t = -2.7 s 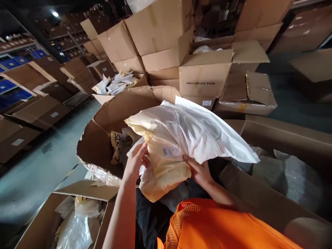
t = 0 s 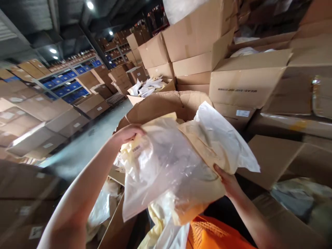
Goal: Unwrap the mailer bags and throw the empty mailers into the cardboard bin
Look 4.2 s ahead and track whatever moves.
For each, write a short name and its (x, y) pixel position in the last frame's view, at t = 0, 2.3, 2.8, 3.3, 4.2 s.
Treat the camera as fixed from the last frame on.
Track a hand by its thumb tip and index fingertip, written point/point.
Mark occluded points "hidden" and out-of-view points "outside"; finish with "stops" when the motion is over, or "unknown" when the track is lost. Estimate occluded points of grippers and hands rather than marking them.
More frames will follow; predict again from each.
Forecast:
flat white and yellow mailer bag: (153, 165) hidden hidden outside hidden
large white and yellow mailer bag: (219, 143) hidden hidden (201, 144) (155, 155)
small white and yellow mailer bag: (195, 194) hidden hidden (173, 178) (186, 203)

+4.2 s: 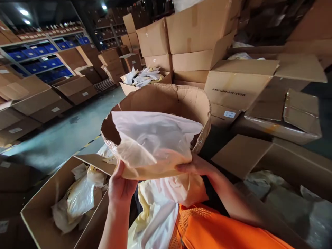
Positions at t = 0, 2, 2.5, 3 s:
small white and yellow mailer bag: (184, 189) (168, 179) (177, 167) (173, 151)
right hand: (178, 169)/(168, 155) (166, 169)/(164, 164) (182, 168)/(176, 156) unknown

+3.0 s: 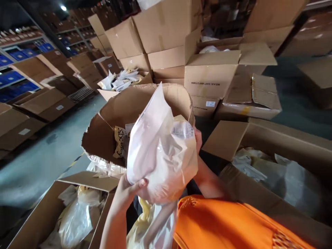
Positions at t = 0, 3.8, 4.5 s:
crumpled white and yellow mailer bag: (153, 225) outside (100, 239)
left hand: (147, 178)/(148, 166) (127, 237)/(126, 240) outside

